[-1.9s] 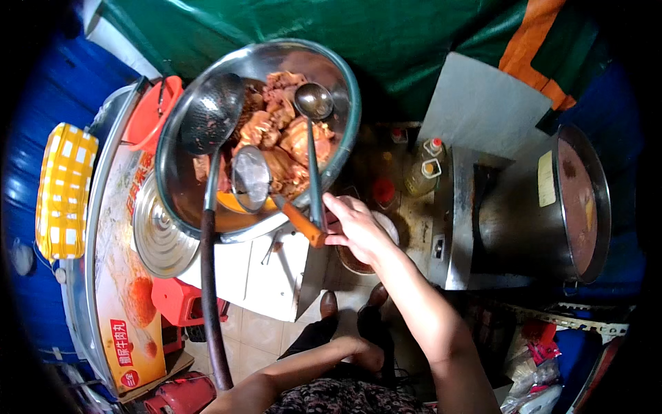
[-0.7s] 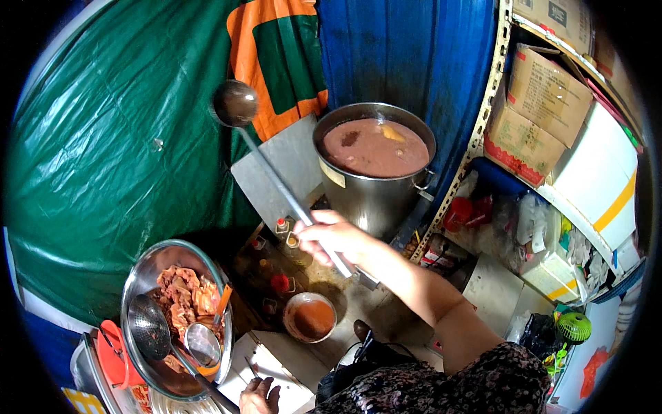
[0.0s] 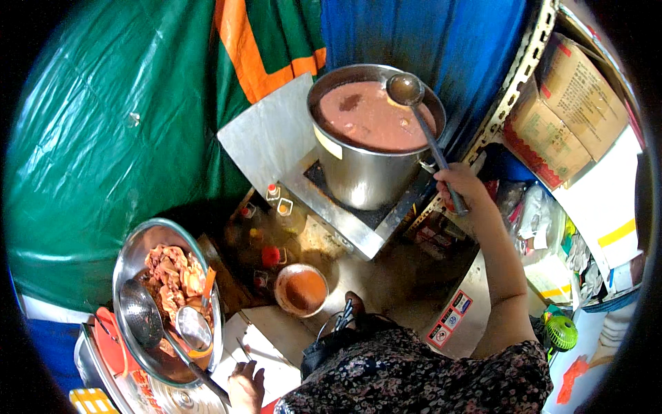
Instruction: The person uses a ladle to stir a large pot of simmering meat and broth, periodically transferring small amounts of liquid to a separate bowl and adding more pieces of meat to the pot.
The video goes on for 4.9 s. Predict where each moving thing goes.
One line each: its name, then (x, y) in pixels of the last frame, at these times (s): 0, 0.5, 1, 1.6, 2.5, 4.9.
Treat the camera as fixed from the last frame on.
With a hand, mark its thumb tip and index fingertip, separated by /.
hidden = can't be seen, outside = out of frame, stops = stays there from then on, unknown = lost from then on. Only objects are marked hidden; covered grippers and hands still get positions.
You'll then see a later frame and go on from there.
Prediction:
long-handled steel ladle: (429, 138) (439, 141) (406, 155) (377, 158) (404, 159) (434, 110)
left hand: (257, 369)/(253, 363) (265, 364)/(260, 356) (254, 367)/(251, 363) (257, 359)/(256, 354) (268, 354)/(264, 349) unknown
right hand: (438, 174)/(444, 184) (448, 169)/(453, 182) (411, 175)/(410, 184) (373, 168)/(374, 171) (406, 172)/(405, 180) (438, 105)/(436, 112)

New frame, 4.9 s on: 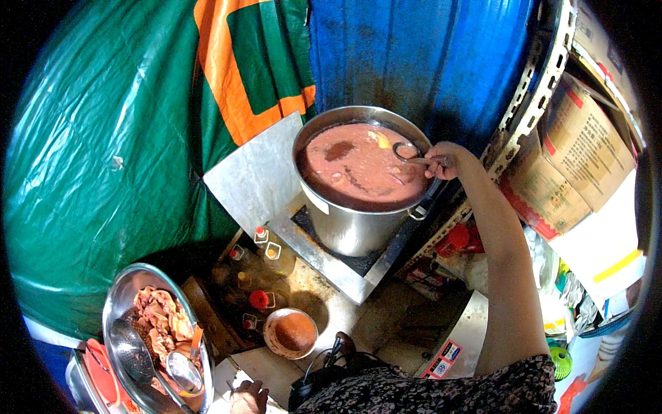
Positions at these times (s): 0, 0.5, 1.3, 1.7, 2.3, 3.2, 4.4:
long-handled steel ladle: (421, 159) (402, 148) (423, 209) (420, 208) (417, 197) (393, 168) (365, 138)
right hand: (425, 156)/(423, 163) (411, 150)/(408, 151) (447, 215)/(454, 227) (447, 211)/(451, 219) (438, 199)/(446, 213) (409, 170)/(413, 179) (370, 134)/(372, 140)

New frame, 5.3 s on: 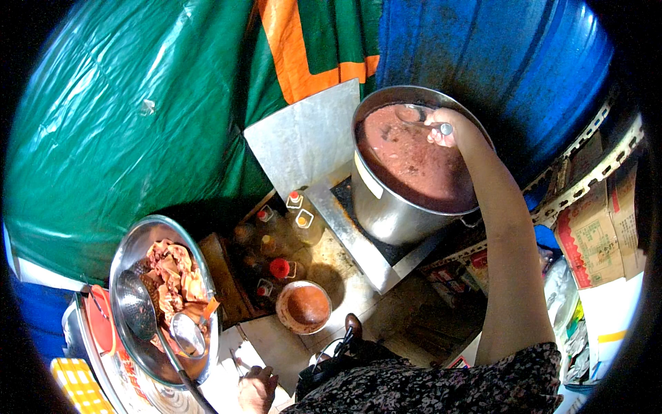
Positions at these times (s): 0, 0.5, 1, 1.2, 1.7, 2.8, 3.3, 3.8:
long-handled steel ladle: (424, 123) (407, 133) (403, 166) (413, 169) (423, 217) (319, 320) (311, 327) (320, 330)
right hand: (425, 121)/(424, 121) (411, 133)/(413, 137) (416, 177)/(416, 182) (431, 179)/(434, 187) (458, 244)/(458, 246) (344, 339)/(343, 332) (342, 348)/(337, 338) (337, 345)/(343, 344)

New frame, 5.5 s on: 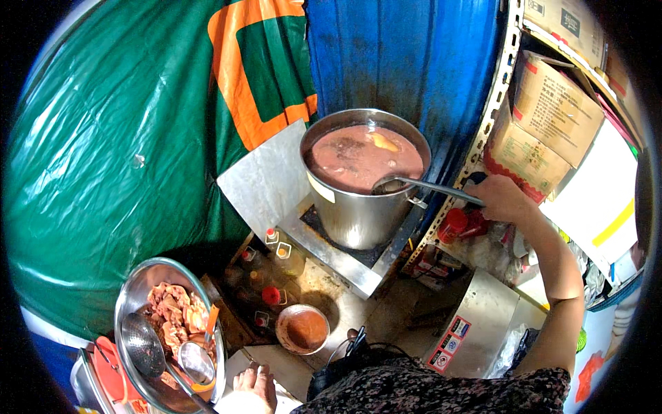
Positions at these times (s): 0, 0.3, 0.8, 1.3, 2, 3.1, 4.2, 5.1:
long-handled steel ladle: (425, 185) (419, 188) (417, 168) (413, 175) (413, 177) (374, 180) (423, 161) (421, 148)
left hand: (267, 380)/(265, 368) (264, 365)/(261, 353) (265, 357)/(262, 346) (261, 356)/(260, 344) (269, 354)/(263, 341) (264, 354)/(264, 343) (264, 365)/(260, 352) (266, 361)/(262, 349)
right hand: (489, 212)/(472, 194) (467, 202)/(454, 189) (479, 193)/(461, 174) (464, 193)/(453, 178) (472, 195)/(455, 179) (427, 200)/(413, 186) (451, 169)/(452, 170) (444, 156)/(444, 156)

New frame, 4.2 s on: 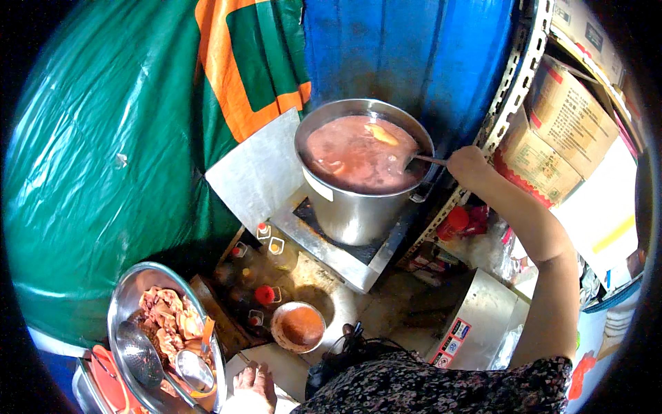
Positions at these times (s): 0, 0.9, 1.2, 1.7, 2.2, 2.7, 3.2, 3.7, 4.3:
long-handled steel ladle: (431, 160) (427, 145) (411, 124) (386, 137) (361, 130) (345, 133) (339, 140) (333, 156) (350, 166)
right hand: (461, 171)/(461, 172) (451, 155)/(451, 154) (438, 143)/(438, 138) (385, 145)/(385, 146) (353, 135)/(354, 134) (339, 136)/(340, 136) (339, 143)/(342, 144) (339, 160)/(339, 162) (364, 166)/(365, 171)

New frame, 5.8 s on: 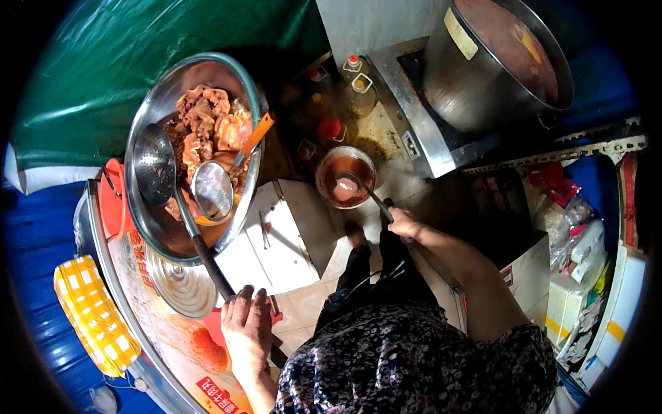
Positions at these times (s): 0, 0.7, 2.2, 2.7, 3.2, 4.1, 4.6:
long-handled steel ladle: (370, 195) (379, 203) (524, 24) (505, 11) (503, 16) (525, 36) (556, 63)
left hand: (261, 310)/(260, 293) (270, 289)/(273, 269) (278, 248)/(285, 208) (280, 240)/(282, 213) (281, 247)/(290, 209) (292, 254)/(290, 230) (294, 256)/(294, 238)
right hand: (389, 224)/(388, 216) (391, 230)/(397, 232) (506, 17)/(507, 18) (492, 6)/(493, 9) (494, 21)/(498, 24) (535, 43)/(535, 54) (582, 100)/(569, 105)

